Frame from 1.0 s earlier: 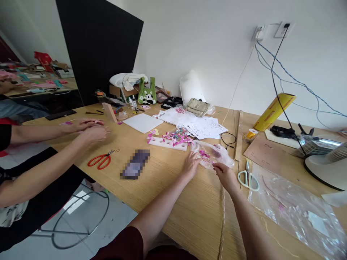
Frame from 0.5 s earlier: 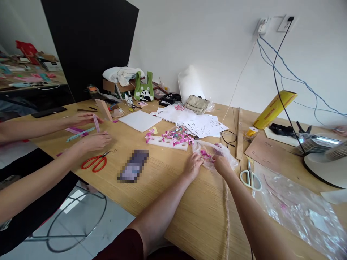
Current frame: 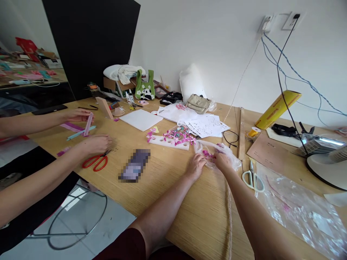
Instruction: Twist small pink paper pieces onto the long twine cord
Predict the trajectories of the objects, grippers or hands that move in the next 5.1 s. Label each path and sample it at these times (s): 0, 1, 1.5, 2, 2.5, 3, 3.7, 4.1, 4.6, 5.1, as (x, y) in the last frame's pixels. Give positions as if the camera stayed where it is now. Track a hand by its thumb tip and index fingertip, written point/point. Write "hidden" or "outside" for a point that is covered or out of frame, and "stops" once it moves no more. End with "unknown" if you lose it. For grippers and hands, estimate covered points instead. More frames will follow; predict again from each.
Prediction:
left hand: (205, 162)/(207, 164) (203, 163)/(206, 164) (203, 163)/(207, 164) (203, 163)/(206, 163) (203, 163)/(206, 164) (204, 162)/(210, 158) (211, 160)/(214, 158) (212, 159)/(215, 159) (214, 157)/(215, 159) (217, 157)/(220, 157)
right hand: (214, 157)/(214, 159) (219, 156)/(216, 156) (218, 158)/(215, 155) (212, 155)/(213, 154) (213, 153)/(216, 157) (215, 157)/(216, 159) (215, 159)/(214, 160) (213, 160)/(212, 159) (229, 172)/(227, 170) (227, 174)/(224, 173)

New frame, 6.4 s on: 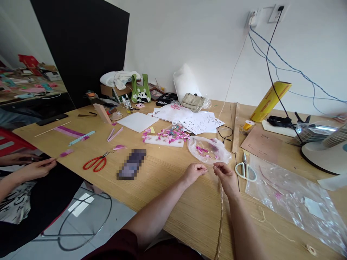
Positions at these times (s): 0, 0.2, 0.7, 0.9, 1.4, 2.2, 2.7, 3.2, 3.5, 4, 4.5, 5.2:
left hand: (208, 171)/(208, 172) (208, 169)/(208, 170) (210, 170)/(210, 173) (208, 168)/(208, 170) (207, 166)/(204, 167) (204, 165)/(204, 164) (200, 162)/(200, 164) (197, 158)/(197, 160) (199, 160)/(199, 163) stops
right hand: (214, 167)/(214, 165) (217, 165)/(217, 161) (216, 165)/(216, 167) (222, 164)/(221, 167) (202, 170)/(203, 172) (203, 169)/(204, 173) (201, 172)/(202, 174) (212, 163)/(210, 163) (210, 154)/(205, 153) (207, 153)/(205, 155) (215, 148)/(212, 147) (212, 148)/(212, 145)

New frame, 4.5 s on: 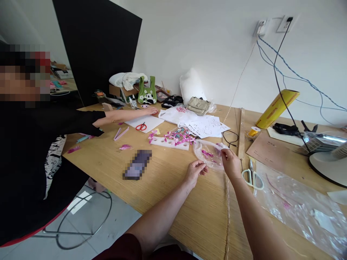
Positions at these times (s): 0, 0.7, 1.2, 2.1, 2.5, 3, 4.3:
small pink paper piece: (221, 150) (219, 150) (220, 151) (215, 148) (215, 154) (206, 163) (216, 165)
left hand: (206, 164)/(206, 166) (207, 164)/(207, 167) (207, 164)/(207, 167) (207, 164)/(206, 167) (207, 163)/(207, 166) (207, 164)/(207, 166) (211, 170)/(212, 170)
right hand: (223, 153)/(219, 152) (219, 153)/(218, 150) (222, 152)/(223, 151) (219, 156)/(219, 147) (216, 155)/(216, 152) (211, 166)/(203, 160) (219, 166)/(216, 166)

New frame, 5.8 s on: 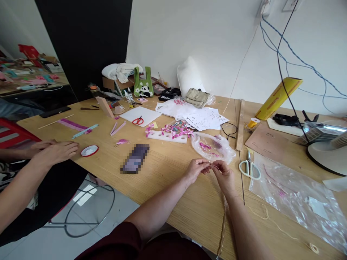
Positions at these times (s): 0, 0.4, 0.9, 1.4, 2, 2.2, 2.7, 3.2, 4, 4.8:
thin cream twine: (267, 216) (267, 216) (267, 216) (267, 216) (268, 216) (269, 216) (268, 215) (268, 216) (229, 166) (241, 194)
small pink paper piece: (211, 165) (210, 164) (211, 165) (211, 162) (211, 164) (211, 163) (209, 163) (209, 162) (206, 158) (210, 162)
right hand: (212, 166)/(212, 165) (213, 166)/(211, 166) (213, 166)/(212, 166) (213, 165)/(213, 163) (209, 167)/(209, 170) (208, 165)/(208, 168) (208, 165)/(208, 167) (207, 166)/(207, 167) (234, 170)/(231, 169) (249, 200)/(248, 204)

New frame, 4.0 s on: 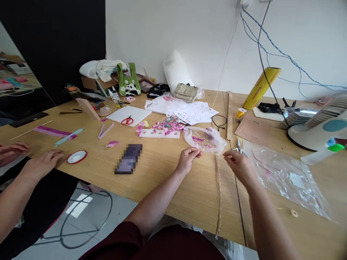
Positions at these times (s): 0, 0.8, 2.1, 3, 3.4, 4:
thin cream twine: (220, 154) (233, 178) (223, 175) (239, 181) (238, 180) (237, 178)
small round wooden spool: (293, 213) (293, 213) (293, 213) (287, 210) (284, 208) (289, 209)
small pink paper piece: (198, 149) (203, 152) (203, 152) (195, 148) (193, 146) (190, 145)
left hand: (199, 151)/(201, 153) (204, 156)/(205, 158) (205, 156)/(205, 159) (196, 149)/(195, 150) (194, 147)/(193, 148) (192, 146)/(190, 146)
right hand: (225, 157)/(223, 157) (240, 183)/(240, 186) (228, 172)/(223, 169) (280, 206)/(281, 208) (282, 208)/(280, 209) (287, 206)/(290, 208)

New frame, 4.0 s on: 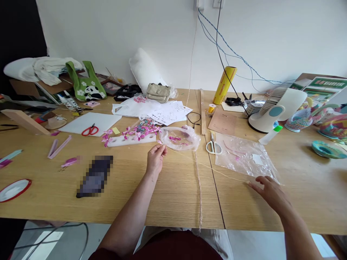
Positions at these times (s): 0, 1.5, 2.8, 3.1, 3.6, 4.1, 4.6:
thin cream twine: (211, 168) (212, 168) (186, 164) (228, 180) (223, 179) (220, 176) (219, 177)
small round wooden spool: (252, 183) (258, 185) hidden (260, 186) stops
small pink paper piece: (164, 145) (157, 143) (160, 142) (168, 147) (171, 148) (173, 148) (178, 152)
left hand: (165, 146)/(164, 147) (158, 144)/(158, 144) (161, 143)/(161, 145) (168, 147)/(169, 149) (171, 148)/(172, 152) (177, 151)/(178, 155) (178, 152)/(180, 155)
right hand: (251, 182)/(254, 182) (260, 186)/(254, 182) unknown

